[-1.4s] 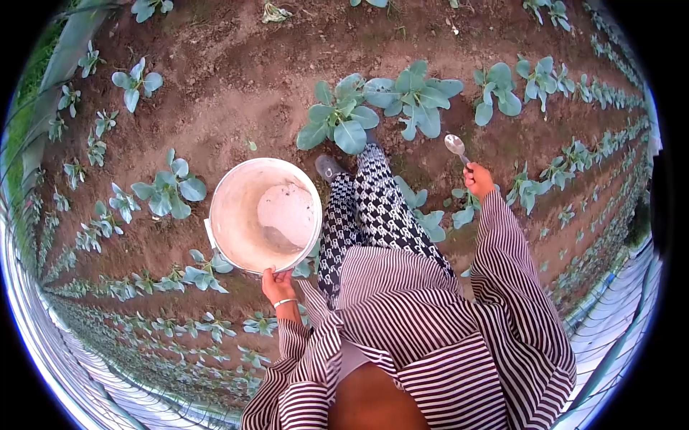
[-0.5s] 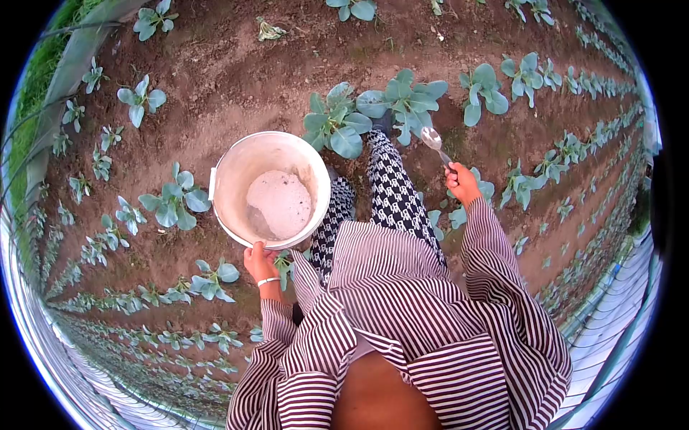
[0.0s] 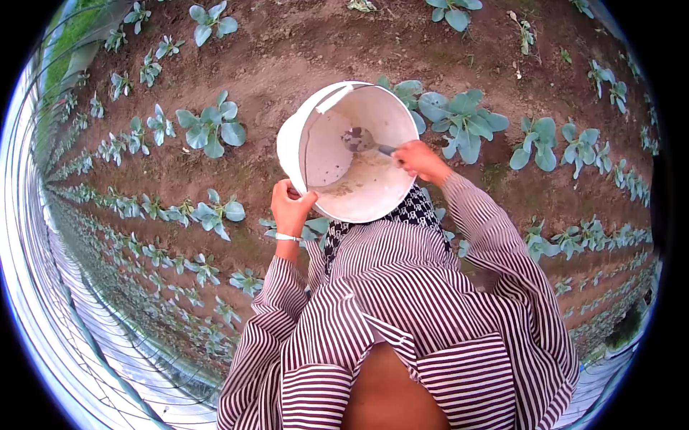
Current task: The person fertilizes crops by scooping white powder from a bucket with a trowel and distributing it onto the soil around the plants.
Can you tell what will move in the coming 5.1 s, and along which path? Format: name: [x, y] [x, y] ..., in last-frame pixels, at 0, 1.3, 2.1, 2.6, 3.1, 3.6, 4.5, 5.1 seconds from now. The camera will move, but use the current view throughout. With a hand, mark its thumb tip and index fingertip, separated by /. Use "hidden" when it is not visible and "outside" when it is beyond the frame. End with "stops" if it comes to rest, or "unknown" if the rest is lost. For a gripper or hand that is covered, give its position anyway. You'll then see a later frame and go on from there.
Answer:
white plastic bucket: [349, 152] [211, 139] [180, 161] [188, 135] [197, 156] [194, 155] [158, 188] [156, 187]
metal scoop with gray handle: [375, 145] [272, 152] [307, 150] [289, 149] [240, 139] [221, 147] [238, 139] [242, 146]
left hand: [307, 193]/[297, 186] [185, 172]/[185, 173] [168, 192]/[173, 193] [164, 163]/[165, 162] [169, 180]/[163, 171] [172, 179]/[169, 173] [149, 217]/[150, 219] [150, 214]/[152, 216]
right hand: [394, 155]/[397, 161] [282, 180]/[288, 171] [312, 171]/[314, 172] [293, 178]/[299, 171] [243, 143]/[245, 147] [231, 164]/[236, 163] [241, 146]/[244, 148] [244, 154]/[249, 157]

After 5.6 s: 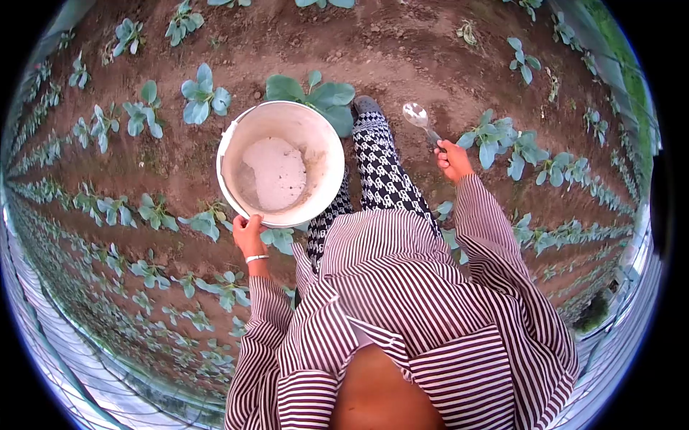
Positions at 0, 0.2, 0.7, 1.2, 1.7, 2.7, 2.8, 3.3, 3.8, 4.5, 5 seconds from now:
white plastic bucket: [281, 163] [293, 153] [338, 138] [265, 124] [166, 144] [136, 192] [132, 188] [124, 165] [125, 169] [119, 154] [84, 154]
metal scoop with gray handle: [424, 126] [399, 114] [333, 132] [274, 115] [174, 154] [229, 125] [219, 120] [219, 131] [204, 123] [146, 93] [79, 100]
left hand: [255, 214]/[251, 217] [261, 198]/[257, 199] [297, 190]/[281, 182] [224, 165]/[214, 161] [146, 184]/[144, 184] [127, 228]/[131, 229] [123, 223]/[128, 225] [110, 201]/[112, 202] [112, 202]/[112, 204] [104, 188]/[109, 193] [82, 187]/[93, 187]
right hand: [440, 143]/[440, 145] [431, 138]/[427, 139] [338, 140]/[344, 145] [298, 134]/[299, 133] [192, 177]/[195, 166] [238, 139]/[242, 140] [229, 137]/[233, 138] [231, 156]/[232, 156] [214, 144]/[216, 147] [150, 121]/[158, 111] [95, 123]/[95, 112]

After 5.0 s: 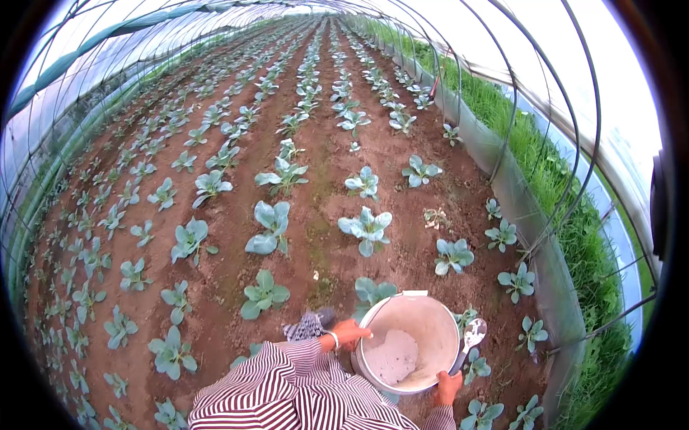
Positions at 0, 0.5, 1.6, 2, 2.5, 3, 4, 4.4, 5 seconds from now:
white plastic bucket: [407, 343] [396, 268] [382, 268] [386, 270] [374, 273] [353, 265] [340, 256] [358, 250] [363, 247]
metal scoop with gray handle: [466, 348] [462, 276] [372, 288] [370, 281] [379, 282] [389, 336] [371, 380] [421, 369] [376, 387]
left hand: [371, 333]/[360, 337] [376, 225]/[375, 225] [370, 233]/[375, 225] [370, 242]/[378, 229] [360, 240]/[363, 233] [336, 235]/[334, 234] [321, 229]/[321, 223] [334, 226]/[332, 223] [345, 225]/[340, 223]
right hand: [439, 378]/[446, 370] [432, 307]/[441, 299] [372, 299]/[370, 308] [367, 289]/[365, 295] [376, 306]/[371, 307] [381, 351]/[378, 351] [367, 388]/[363, 388] [412, 381]/[408, 381] [369, 396]/[366, 394]

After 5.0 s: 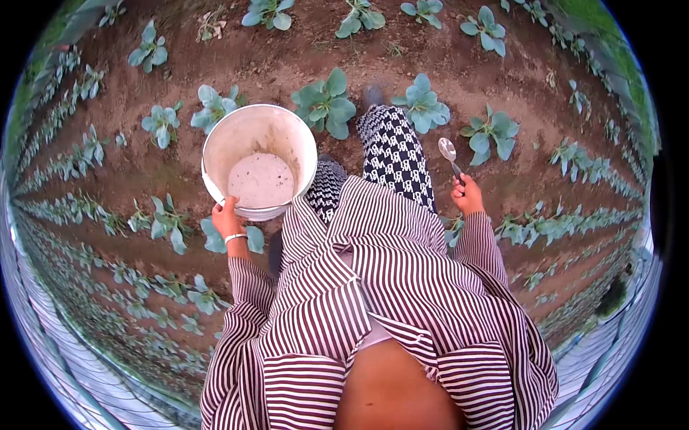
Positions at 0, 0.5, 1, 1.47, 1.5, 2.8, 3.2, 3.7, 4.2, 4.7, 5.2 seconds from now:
white plastic bucket: [259, 161] [287, 136] [330, 122] [285, 119] [282, 121] [178, 215] [167, 206] [170, 185] [137, 132] [107, 150] [111, 172]
metal scoop with gray handle: [452, 161] [402, 104] [314, 120] [300, 115] [299, 114] [280, 111] [292, 129] [277, 107] [172, 75] [162, 127] [119, 170]
left hand: [232, 197]/[227, 197] [248, 168]/[233, 161] [281, 154]/[256, 133] [236, 144]/[224, 131] [233, 144]/[222, 132] [168, 252]/[171, 252] [158, 242]/[157, 241] [151, 222]/[153, 223] [115, 175]/[116, 174] [100, 173]/[97, 165] [103, 188]/[98, 184]
right hand: [463, 173]/[458, 175] [436, 129]/[429, 129] [325, 127]/[328, 128] [326, 128]/[328, 133] [325, 129]/[327, 133] [292, 119]/[295, 122] [303, 133]/[305, 136] [291, 109]/[290, 115] [192, 60]/[195, 69] [167, 137]/[167, 129] [127, 179]/[131, 178]

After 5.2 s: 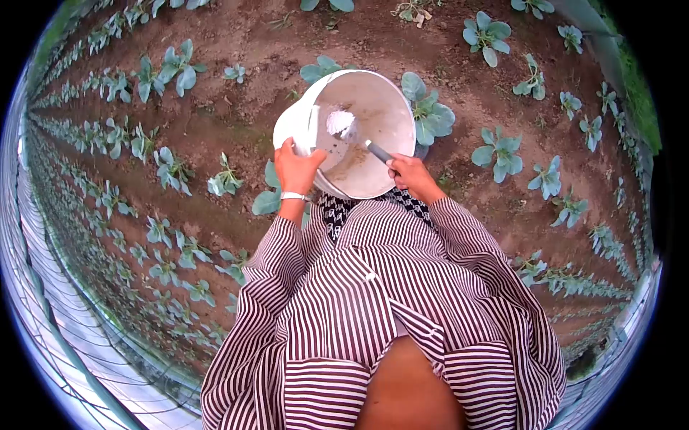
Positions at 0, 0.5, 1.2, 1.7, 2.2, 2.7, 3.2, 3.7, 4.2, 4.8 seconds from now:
white plastic bucket: [347, 134] [294, 151] [272, 179] [269, 168] [273, 161] [257, 150] [261, 129] [251, 94] [219, 109] [181, 161]
metal scoop with gray handle: [360, 138] [384, 135] [419, 128] [420, 138] [435, 137] [387, 115] [285, 125] [275, 97] [233, 99] [287, 95]
left hand: [314, 151]/[289, 137] [262, 184]/[255, 180] [249, 213]/[247, 213] [246, 209]/[244, 207] [243, 196]/[239, 192] [229, 187]/[226, 185] [231, 173]/[216, 167] [215, 138]/[200, 132] [188, 139]/[185, 136] [162, 191]/[162, 192]
right hand: [390, 163]/[384, 161] [405, 158]/[399, 157] [433, 141]/[433, 145] [435, 151]/[431, 154] [449, 149]/[445, 153] [415, 129]/[408, 131] [295, 128]/[304, 133] [292, 104]/[298, 107] [257, 112]/[257, 113] [291, 101]/[293, 105]

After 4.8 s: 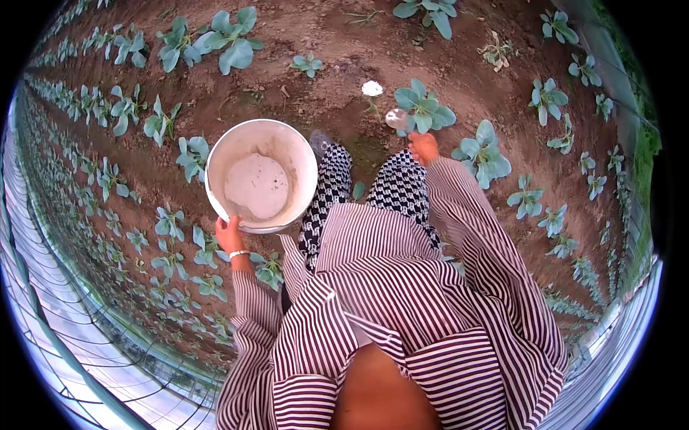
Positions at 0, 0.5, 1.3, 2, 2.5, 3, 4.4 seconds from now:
white plastic bucket: [262, 176] [246, 182] [248, 180] [235, 156] [229, 85] [221, 61] [150, 127]
metal scoop with gray handle: [405, 127] [436, 139] [391, 116] [254, 132] [264, 85] [234, 56] [272, 58]
left hand: [235, 216]/[230, 214] [223, 221]/[224, 219] [222, 220]/[211, 212] [213, 196]/[205, 192] [195, 132]/[179, 121] [182, 96]/[172, 89] [129, 156]/[133, 156]
right hand: [408, 135]/[409, 140] [448, 152]/[448, 156] [409, 126]/[408, 132] [283, 132]/[289, 138] [271, 90]/[280, 96] [254, 64]/[258, 68] [276, 66]/[280, 70]

